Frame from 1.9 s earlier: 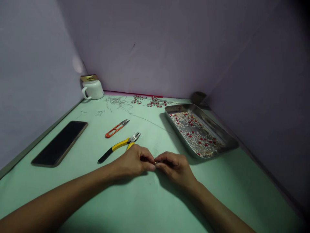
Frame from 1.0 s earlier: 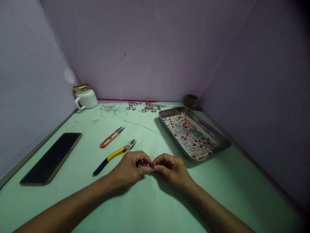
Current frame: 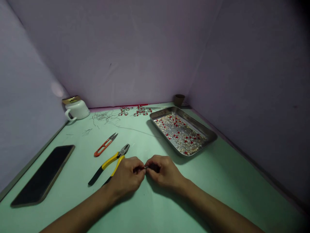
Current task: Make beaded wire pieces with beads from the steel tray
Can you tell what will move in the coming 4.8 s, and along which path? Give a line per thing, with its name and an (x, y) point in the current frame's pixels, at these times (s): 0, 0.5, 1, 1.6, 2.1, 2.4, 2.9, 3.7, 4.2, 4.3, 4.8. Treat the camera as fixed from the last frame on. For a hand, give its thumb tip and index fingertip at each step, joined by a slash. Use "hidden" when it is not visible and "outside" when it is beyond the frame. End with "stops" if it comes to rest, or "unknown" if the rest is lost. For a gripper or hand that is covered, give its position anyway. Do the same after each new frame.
small beaded wire piece: (145, 168) (146, 169) (147, 160) (146, 161) (144, 167) (144, 164) (146, 164) (146, 164) (146, 165) (145, 167) (144, 168)
left hand: (144, 170)/(144, 175) (144, 172)/(143, 180) (146, 160)/(146, 169) (144, 161)/(144, 169) (144, 162)/(140, 171) (144, 161)/(142, 170) (148, 168)/(144, 169) (146, 167)/(147, 169) (143, 168)/(145, 171) (143, 168)/(145, 170) (144, 167)/(144, 166)
right hand: (149, 170)/(144, 170) (151, 172)/(146, 174) (149, 161)/(146, 158) (149, 161)/(147, 157) (146, 168)/(144, 166) (145, 167)/(144, 167) (144, 166)/(145, 165) (145, 165)/(147, 160) (147, 169)/(145, 163) (147, 170)/(146, 165) (147, 171)/(145, 170)

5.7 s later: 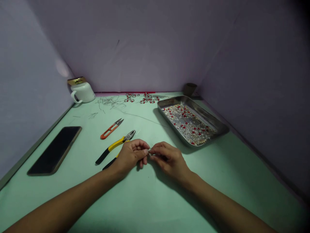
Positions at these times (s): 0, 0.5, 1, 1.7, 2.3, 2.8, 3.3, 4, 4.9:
small beaded wire piece: (151, 153) (152, 153) (151, 154) (151, 154) (151, 155) (152, 156) (151, 156) (152, 151) (158, 146)
left hand: (150, 151)/(148, 149) (151, 154)/(150, 154) (151, 158)/(150, 157) (151, 159)/(151, 159) (151, 159)/(149, 165) (151, 160)/(150, 165) (150, 155)/(151, 153) (153, 152)/(150, 157) (114, 126)/(111, 121)
right hand: (153, 157)/(148, 155) (155, 157)/(150, 157) (155, 159)/(150, 158) (157, 160)/(150, 159) (156, 160)/(149, 160) (156, 160)/(149, 161) (153, 161)/(150, 160) (153, 151)/(152, 150) (157, 146)/(160, 147)

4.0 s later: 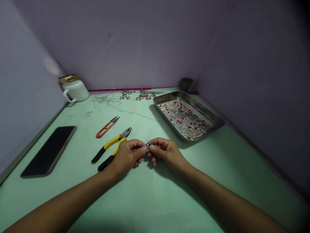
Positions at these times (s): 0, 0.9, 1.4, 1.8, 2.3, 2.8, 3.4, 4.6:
small beaded wire piece: (148, 148) (153, 142) (154, 140) (155, 138) (156, 138) (155, 139) (154, 140) (151, 144)
orange thread snips: (107, 127) (109, 125) (109, 122) (135, 133) (139, 143) (139, 143) (143, 146) hidden
left hand: (148, 148)/(146, 154) (109, 124)/(106, 119) (108, 124)/(108, 127) (135, 135)/(138, 139) (139, 140)/(144, 143) (143, 149)/(146, 142) (143, 151)/(149, 143) (122, 130)/(123, 127)
right hand: (148, 147)/(147, 146) (153, 142)/(156, 143) (153, 142)/(154, 142) (154, 140)/(155, 139) (155, 139)/(156, 139) (154, 141)/(155, 140) (153, 142)/(153, 142) (152, 142)/(149, 139)

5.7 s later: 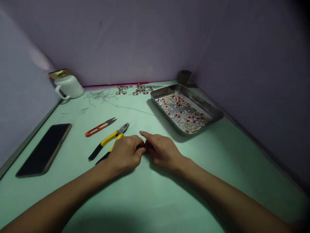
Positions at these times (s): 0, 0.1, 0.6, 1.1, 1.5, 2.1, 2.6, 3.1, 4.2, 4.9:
right hand: (149, 149)/(140, 134) (148, 148)/(141, 133) (149, 147)/(140, 134) (151, 148)/(141, 140) (154, 136)/(152, 128) (150, 148)/(145, 142) (149, 150)/(149, 143) (149, 142)/(151, 134) (144, 149)/(147, 140) (144, 149)/(148, 140)

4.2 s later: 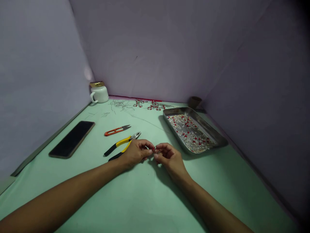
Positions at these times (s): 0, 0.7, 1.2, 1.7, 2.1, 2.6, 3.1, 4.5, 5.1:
small beaded wire piece: (155, 151) (154, 151) (155, 149) (155, 150) (155, 151) (154, 151) (155, 152) (152, 156) (149, 161)
left hand: (153, 153)/(154, 150) (153, 153)/(152, 151) (153, 154)/(154, 154) (153, 153)/(154, 155) (153, 153)/(153, 156) (154, 155)/(152, 155) (154, 151)/(153, 152) (151, 153)/(150, 157) (149, 157)/(151, 162)
right hand: (153, 155)/(156, 149) (153, 156)/(157, 148) (154, 154)/(156, 148) (154, 155)/(157, 147) (154, 155)/(157, 148) (156, 151)/(158, 148) (157, 148)/(157, 151) (153, 154)/(153, 157) (151, 159)/(151, 162)

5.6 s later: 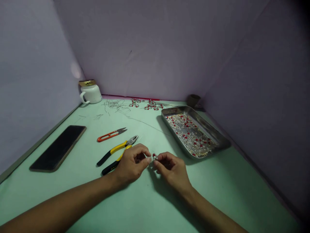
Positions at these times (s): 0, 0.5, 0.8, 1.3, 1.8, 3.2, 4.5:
small beaded wire piece: (155, 157) (153, 159) (152, 160) (152, 161) (152, 160) (152, 163) (150, 160)
left hand: (150, 159)/(151, 160) (151, 164)/(152, 168) (149, 164)/(152, 169) (152, 165)/(150, 168) (154, 163)/(150, 168) (154, 167)/(153, 162) (154, 162)/(152, 158)

